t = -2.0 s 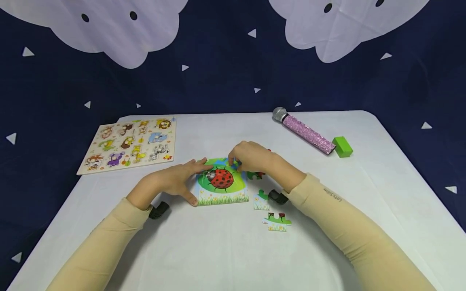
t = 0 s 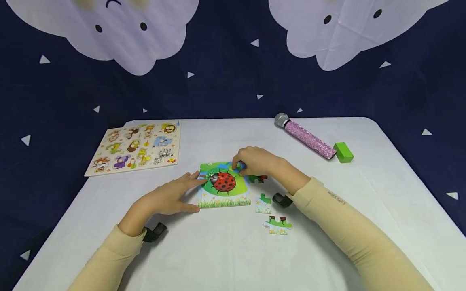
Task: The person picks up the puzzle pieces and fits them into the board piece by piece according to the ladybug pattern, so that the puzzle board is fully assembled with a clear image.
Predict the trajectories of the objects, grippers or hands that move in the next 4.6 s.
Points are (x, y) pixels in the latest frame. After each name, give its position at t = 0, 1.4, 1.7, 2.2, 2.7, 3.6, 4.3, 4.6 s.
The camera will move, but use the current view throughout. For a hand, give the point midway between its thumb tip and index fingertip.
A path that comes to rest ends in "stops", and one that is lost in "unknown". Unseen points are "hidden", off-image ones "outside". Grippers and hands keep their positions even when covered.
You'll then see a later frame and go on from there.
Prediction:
right hand: (237, 174) (258, 178) (259, 179) (259, 179) (261, 177) (274, 163) (262, 175) (261, 178)

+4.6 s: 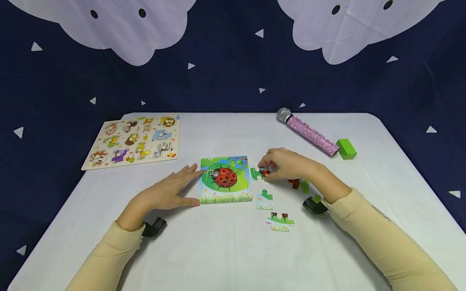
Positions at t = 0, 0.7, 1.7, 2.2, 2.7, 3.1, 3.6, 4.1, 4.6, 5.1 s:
ladybug head puzzle piece: (260, 173) (260, 174) (263, 175) (253, 172) (233, 172) (221, 175) (216, 176) (213, 176) stops
right hand: (263, 175) (264, 175) (267, 178) (256, 174) (238, 176) (226, 178) (218, 180) (215, 181) stops

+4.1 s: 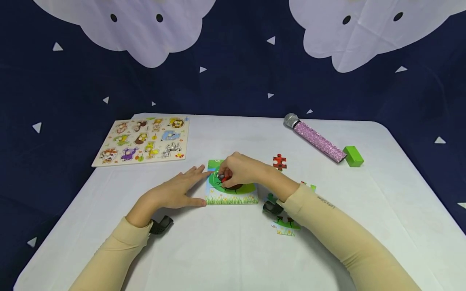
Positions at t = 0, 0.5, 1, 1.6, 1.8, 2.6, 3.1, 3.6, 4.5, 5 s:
right hand: (222, 182) (221, 183) (222, 183) (222, 184) (222, 185) (223, 182) (252, 165) (270, 161) (276, 163) (275, 163)

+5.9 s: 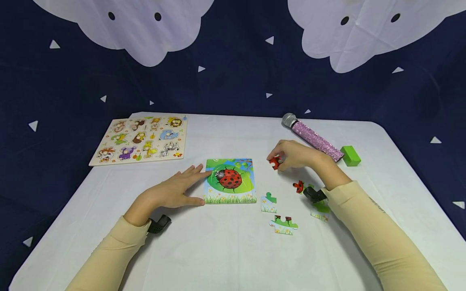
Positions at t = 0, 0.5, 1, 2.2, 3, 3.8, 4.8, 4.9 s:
red spotted puzzle piece: (275, 162) (275, 162) (275, 162) (276, 162) (276, 162) (276, 162) (259, 166) (254, 168)
right hand: (274, 166) (274, 167) (274, 167) (276, 164) (276, 165) (277, 164) (262, 169) (257, 171)

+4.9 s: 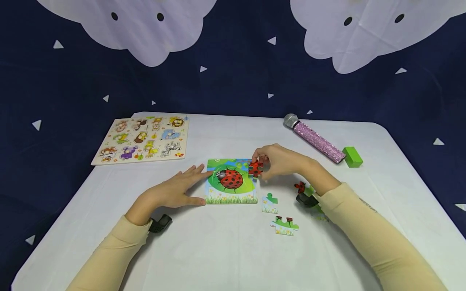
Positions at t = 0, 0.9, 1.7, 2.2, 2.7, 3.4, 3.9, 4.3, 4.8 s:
red spotted puzzle piece: (256, 168) (233, 177) stops
right hand: (258, 171) (235, 181) (233, 183) stops

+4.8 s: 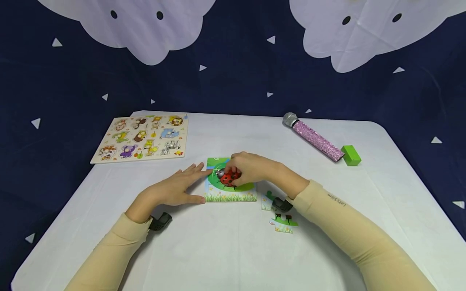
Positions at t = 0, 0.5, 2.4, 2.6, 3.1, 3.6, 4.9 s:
right hand: (230, 180) (233, 176) (300, 189) (303, 190) (302, 188) (297, 184) (301, 189)

